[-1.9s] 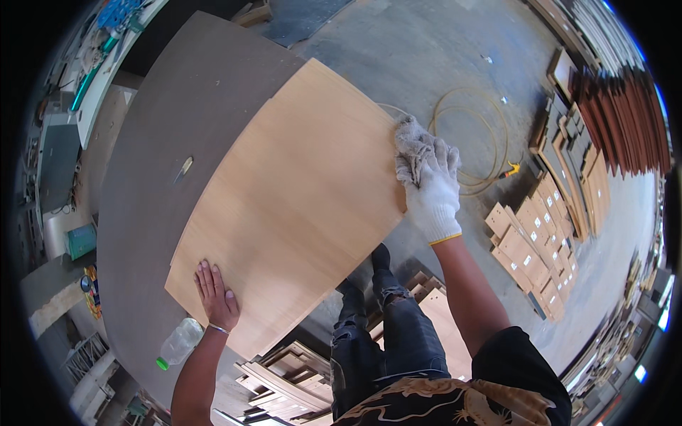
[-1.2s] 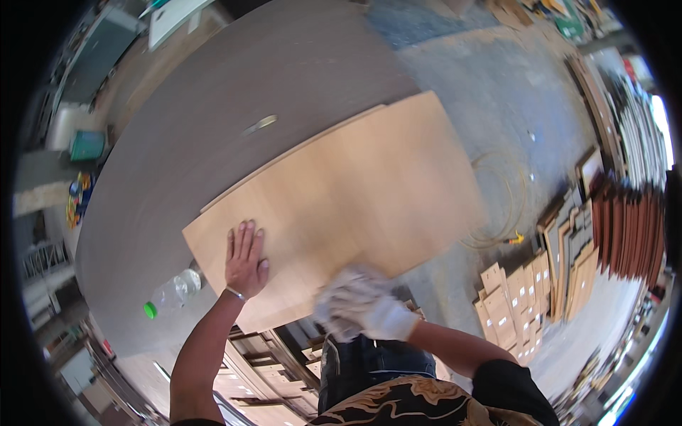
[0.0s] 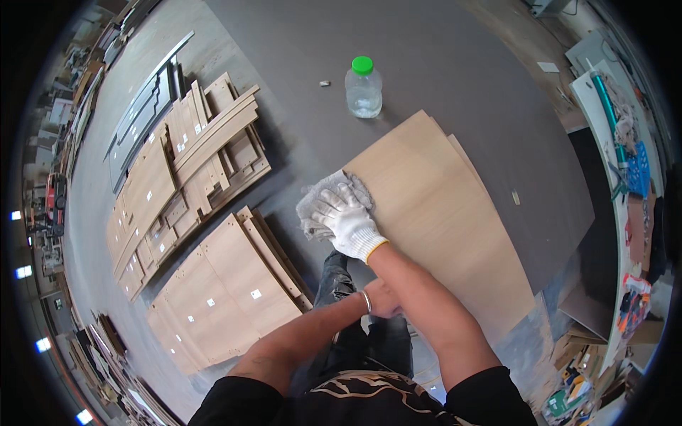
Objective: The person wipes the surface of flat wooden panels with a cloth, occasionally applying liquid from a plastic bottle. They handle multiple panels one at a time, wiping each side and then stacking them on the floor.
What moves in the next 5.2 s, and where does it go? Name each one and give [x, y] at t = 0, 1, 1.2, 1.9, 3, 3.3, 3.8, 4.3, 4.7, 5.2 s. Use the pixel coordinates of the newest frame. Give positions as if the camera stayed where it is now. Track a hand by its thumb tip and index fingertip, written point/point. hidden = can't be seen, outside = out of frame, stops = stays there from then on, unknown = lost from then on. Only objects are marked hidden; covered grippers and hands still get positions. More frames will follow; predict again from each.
grey wiping cloth: [328, 202] [476, 375] [453, 371] [470, 331] [326, 337] [330, 340] [318, 342] [407, 363] [425, 375] [441, 337]
light wooden panel with drilled holes: [437, 224] [443, 231] [425, 240] [401, 283] [205, 315] [202, 316] [204, 328] [204, 328] hidden hidden
left hand: [402, 305]/[412, 295] [385, 264]/[420, 252] [375, 280]/[405, 268] [399, 359]/[399, 341] [208, 348]/[207, 348] [199, 345]/[198, 344] [266, 341]/[261, 333] [289, 370]/[289, 360] [310, 325]/[313, 316] [408, 252]/[431, 236]
right hand: [329, 233]/[318, 212] [479, 374]/[475, 369] [465, 372]/[460, 366] [474, 333]/[470, 338] [324, 342]/[335, 333] [321, 341]/[336, 330] [315, 344]/[325, 334] [417, 371]/[417, 360] [437, 389]/[436, 374] [421, 339]/[433, 339]

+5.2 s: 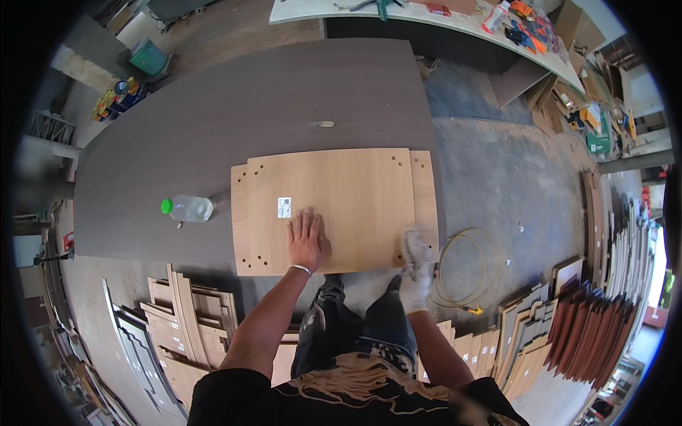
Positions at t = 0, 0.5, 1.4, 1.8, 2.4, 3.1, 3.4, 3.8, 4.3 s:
grey wiping cloth: [418, 248] [407, 154] [260, 265] [263, 263] [283, 174] [254, 196] [252, 239] [334, 269] [288, 277]
left hand: [318, 240]/[314, 217] [326, 251]/[319, 225] [335, 249]/[325, 227] [339, 242]/[331, 223] [336, 240]/[328, 217] [338, 245]/[328, 221] [337, 246]/[332, 224] [335, 321]/[343, 306] [303, 197]/[302, 176]
right hand: [407, 267]/[416, 256] [397, 165]/[406, 148] [259, 267]/[248, 262] [271, 265]/[254, 262] [282, 198]/[278, 184] [258, 199]/[248, 190] [256, 251]/[244, 242] [346, 286]/[332, 282] [288, 294]/[278, 280]

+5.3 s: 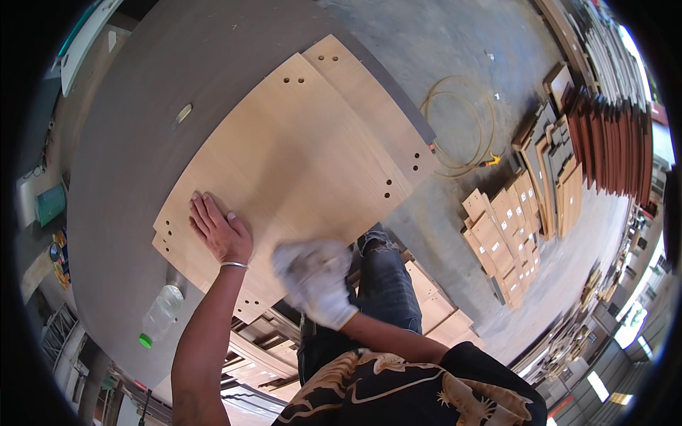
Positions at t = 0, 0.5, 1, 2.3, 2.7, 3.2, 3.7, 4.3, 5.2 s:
grey wiping cloth: [309, 268] [398, 191] [300, 74] [277, 68] [232, 186] [289, 197] stops
light wooden panel with drilled holes: [282, 186] [273, 188] [276, 200] [279, 201] [296, 198] stops
left hand: [231, 211]/[206, 191] [233, 213]/[206, 193] [237, 218]/[209, 198] [241, 221]/[212, 201] [263, 215]/[239, 194] [258, 208]/[228, 189] [256, 213]/[225, 193] [250, 218]/[217, 197] [252, 217]/[219, 195]
right hand: [304, 285]/[295, 268] [379, 217]/[387, 189] [275, 104]/[276, 80] [242, 96]/[249, 73] [229, 214]/[217, 186] [239, 187]/[230, 174] [246, 151]/[240, 149] [329, 48]/[324, 51] [323, 47]/[328, 46]

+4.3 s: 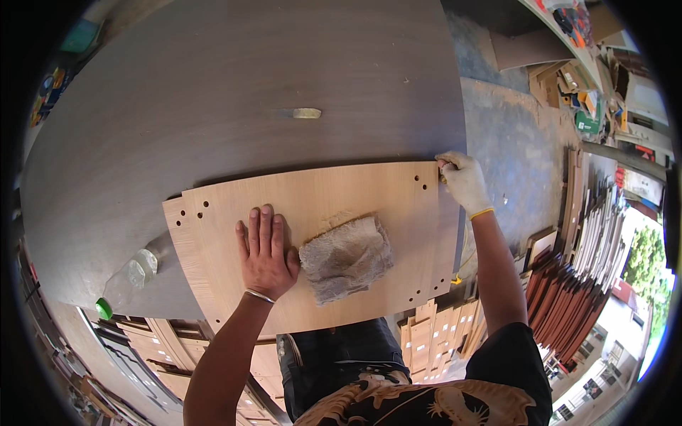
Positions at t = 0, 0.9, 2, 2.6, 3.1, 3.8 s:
left hand: [288, 249]/[275, 214] [290, 250]/[278, 213] [291, 250]/[278, 214] [282, 251]/[271, 216] [284, 251]/[273, 215] [310, 249]/[294, 214]
right hand: [446, 163]/[439, 159] [444, 159]/[445, 158] [444, 163]/[441, 167] [442, 168]/[436, 166] [442, 162]/[437, 164] [243, 180]/[235, 175]

